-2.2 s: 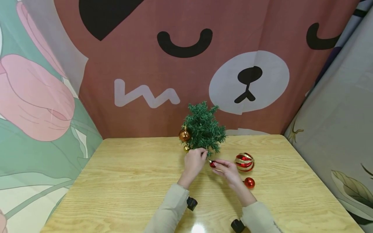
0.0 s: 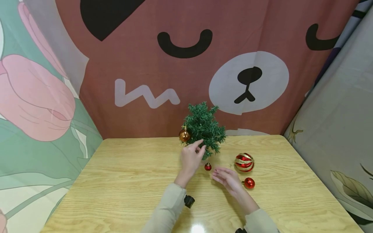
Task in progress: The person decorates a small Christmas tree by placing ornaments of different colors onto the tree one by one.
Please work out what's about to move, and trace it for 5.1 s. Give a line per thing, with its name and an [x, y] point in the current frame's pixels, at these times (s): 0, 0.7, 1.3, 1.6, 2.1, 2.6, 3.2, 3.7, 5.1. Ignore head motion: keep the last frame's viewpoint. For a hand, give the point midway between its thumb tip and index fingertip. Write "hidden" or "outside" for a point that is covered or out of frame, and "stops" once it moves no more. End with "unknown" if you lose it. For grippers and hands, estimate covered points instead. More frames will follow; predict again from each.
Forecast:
right hand: [218, 171] [225, 173] [236, 175] [243, 175] [252, 176] [256, 177] [255, 181] stops

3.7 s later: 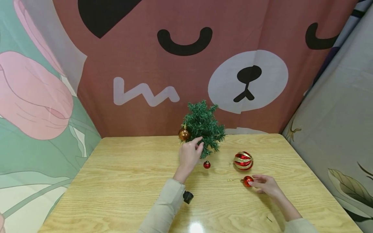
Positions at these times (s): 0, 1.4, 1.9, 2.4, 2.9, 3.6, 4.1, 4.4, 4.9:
medium red ball ornament: [248, 181] [248, 179] [243, 175] [238, 171] [234, 166] [228, 156] [223, 153] [221, 151] [218, 148]
right hand: [253, 181] [252, 179] [247, 176] [242, 172] [239, 166] [233, 157] [228, 154] [226, 152] [223, 148]

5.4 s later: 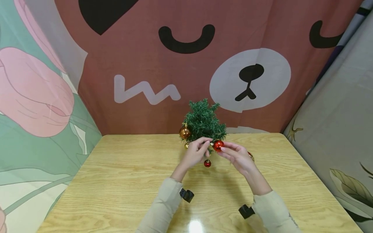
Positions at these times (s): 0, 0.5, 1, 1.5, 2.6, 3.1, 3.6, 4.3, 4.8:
left hand: [214, 142] [215, 147] [212, 146] [207, 140] [206, 133] [203, 134] stops

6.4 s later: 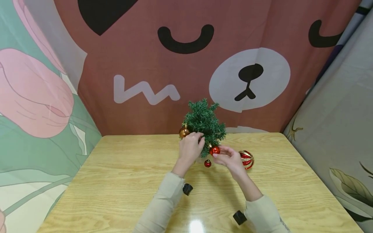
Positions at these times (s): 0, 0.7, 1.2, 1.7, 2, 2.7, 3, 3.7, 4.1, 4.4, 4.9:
left hand: [206, 136] [209, 131] [209, 122] [211, 115] stops
right hand: [218, 151] [223, 153] [224, 154] [227, 154] [228, 155] [233, 157] [236, 158] [246, 159] [249, 157] stops

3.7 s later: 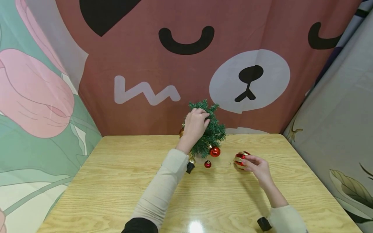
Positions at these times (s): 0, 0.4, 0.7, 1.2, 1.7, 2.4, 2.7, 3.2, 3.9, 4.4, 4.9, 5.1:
large red and gold striped ornament: [243, 161] [243, 161] [243, 161] [244, 161] [243, 161] [244, 161] [244, 160] [245, 157] [244, 150] [244, 145] [243, 139] [242, 136]
right hand: [246, 160] [249, 158] [251, 157] [251, 157] [249, 158] [250, 160] [251, 158] [252, 156] [253, 152] [254, 147] [253, 141] [252, 139]

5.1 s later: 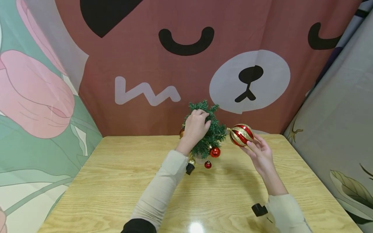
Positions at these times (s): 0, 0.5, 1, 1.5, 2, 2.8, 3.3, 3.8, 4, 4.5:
large red and gold striped ornament: [241, 135] [237, 130] [234, 126] [232, 125] [231, 126] [231, 127] [228, 126] [229, 124] [229, 124] hidden
left hand: [212, 117] [214, 115] [216, 119] [219, 121] [218, 124] [213, 122] [211, 120] [214, 115] [214, 115] unknown
right hand: [252, 139] [248, 133] [244, 129] [243, 128] [242, 128] [241, 129] [239, 129] stops

